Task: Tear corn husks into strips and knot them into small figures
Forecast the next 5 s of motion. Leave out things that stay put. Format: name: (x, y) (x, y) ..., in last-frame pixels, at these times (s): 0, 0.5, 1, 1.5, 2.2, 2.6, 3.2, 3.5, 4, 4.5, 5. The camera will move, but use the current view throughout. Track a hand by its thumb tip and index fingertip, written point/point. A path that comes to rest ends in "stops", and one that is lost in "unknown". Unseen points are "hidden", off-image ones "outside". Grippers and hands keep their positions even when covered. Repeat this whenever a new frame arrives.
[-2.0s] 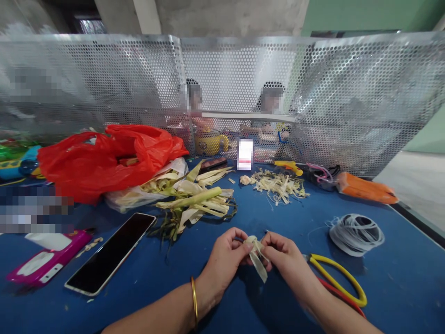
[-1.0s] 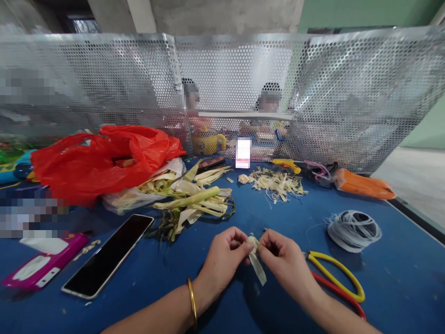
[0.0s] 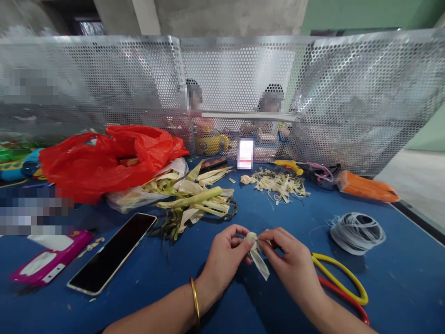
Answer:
knotted corn husk strips: (253, 244) (256, 247) (257, 249) (264, 266) (271, 273) (254, 242) (255, 246) (259, 235) (251, 236) (257, 239) (257, 243)
left hand: (259, 238)/(252, 238) (260, 247)/(251, 244) (265, 245)/(260, 250) (272, 265)/(262, 263) (279, 280)/(274, 285) (261, 242)/(258, 249) (265, 248)/(256, 255) (267, 235)/(260, 245) (260, 229)/(258, 237) (271, 248)/(269, 248) (263, 240)/(264, 236)
right hand: (262, 241)/(257, 245) (262, 242)/(260, 250) (259, 240)/(262, 235) (261, 237)/(264, 249) (269, 225)/(269, 236) (264, 242)/(261, 247) (276, 229)/(268, 229) (277, 246)/(270, 239) (280, 243)/(271, 232) (263, 269)/(253, 268) (264, 295)/(250, 280)

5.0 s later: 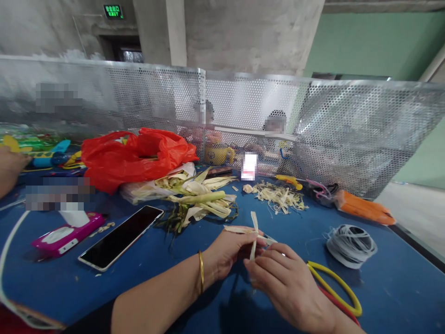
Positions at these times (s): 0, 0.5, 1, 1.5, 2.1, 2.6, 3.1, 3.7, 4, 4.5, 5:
knotted corn husk strips: (256, 235) (253, 235) (256, 239) (260, 242) (266, 256) (269, 273) (260, 248) (254, 235) (255, 225) (266, 224) (258, 231)
left hand: (261, 235)/(262, 233) (261, 231)/(258, 236) (263, 230)/(261, 244) (266, 236)/(262, 249) (273, 255)/(269, 262) (283, 274)/(276, 284) (267, 231)/(269, 256) (263, 230)/(259, 235) (248, 213)/(259, 225) (245, 208)/(272, 224) (260, 230)/(260, 228)
right hand: (260, 276)/(248, 263) (266, 246)/(271, 263) (269, 232)/(265, 251) (270, 230)/(268, 249) (270, 233)/(277, 251) (261, 249)/(265, 256) (274, 231)/(269, 239) (267, 240)/(266, 251) (274, 241)/(266, 230) (274, 238)/(266, 224) (268, 244)/(263, 245)

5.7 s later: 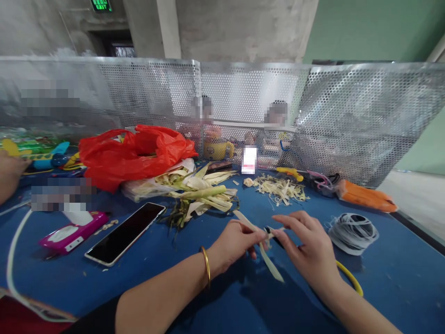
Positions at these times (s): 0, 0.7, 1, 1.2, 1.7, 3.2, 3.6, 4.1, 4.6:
knotted corn husk strips: (261, 238) (260, 231) (263, 229) (264, 228) (262, 228) (263, 236) (271, 241) (259, 228) (260, 228)
left hand: (272, 234)/(270, 246) (268, 231)/(269, 239) (263, 229)/(272, 233) (269, 230)/(274, 230) (271, 233)/(271, 228) (274, 239)/(271, 243) (279, 241)/(275, 251) (264, 228)/(262, 233) (265, 229)/(259, 229)
right hand: (274, 231)/(270, 223) (269, 239)/(268, 245) (271, 235)/(269, 239) (271, 239)/(264, 240) (257, 256)/(248, 254) (273, 236)/(264, 234) (272, 231)/(270, 225) (271, 232)/(267, 227) (261, 248)/(256, 238)

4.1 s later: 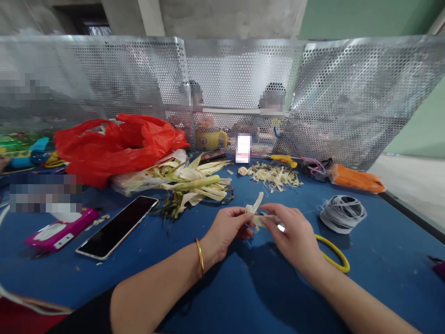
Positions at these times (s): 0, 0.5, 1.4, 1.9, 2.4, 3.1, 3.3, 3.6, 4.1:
left hand: (258, 214)/(256, 219) (258, 215)/(253, 215) (265, 218)/(255, 215) (261, 220)/(257, 217) (260, 214)/(250, 211) (261, 218)/(254, 216) stops
right hand: (264, 217)/(260, 213) (254, 233)/(249, 223) (263, 214)/(258, 223) (261, 218)/(250, 213) (262, 217)/(249, 210) (261, 214)/(257, 219) (260, 216)/(258, 226) (262, 216)/(263, 228) (261, 217)/(262, 229)

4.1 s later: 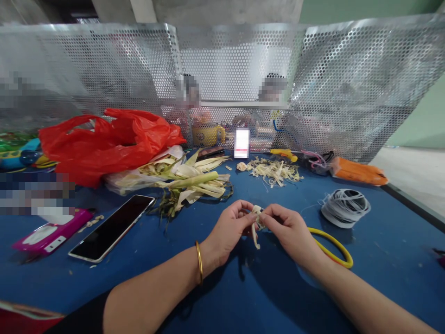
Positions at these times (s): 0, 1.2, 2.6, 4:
knotted corn husk strips: (257, 218) (256, 218) (268, 238) (257, 223)
left hand: (263, 213)/(255, 212) (264, 218)/(265, 220) (270, 243)/(266, 250) (265, 222)/(264, 232)
right hand: (261, 214)/(262, 226) (258, 218)/(264, 213) (266, 207)/(272, 219) (267, 208)/(268, 220)

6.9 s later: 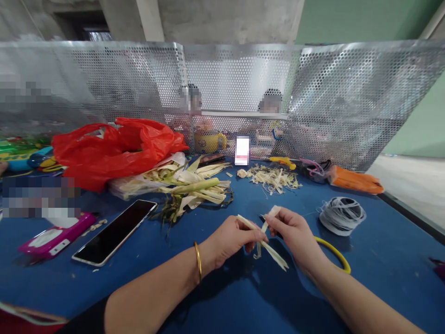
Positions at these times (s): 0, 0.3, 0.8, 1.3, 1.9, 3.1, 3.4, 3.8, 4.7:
knotted corn husk strips: (261, 238) (262, 248) (264, 252) (258, 231) (255, 217) (253, 218) (255, 218) (257, 222) (247, 212)
left hand: (267, 236)/(269, 244) (269, 245)/(259, 255) (270, 250)/(264, 265) (267, 226)/(264, 236) (264, 225)/(264, 221) (260, 215)/(261, 220) (261, 216)/(261, 215) (265, 220)/(269, 224) (256, 210)/(253, 216)
right hand: (266, 213)/(270, 222) (257, 227)/(256, 230) (260, 222)/(263, 234) (265, 218)/(266, 227) (253, 241)/(249, 243) (271, 210)/(269, 201) (255, 223)/(255, 230) (257, 225)/(260, 234) (272, 210)/(267, 207)

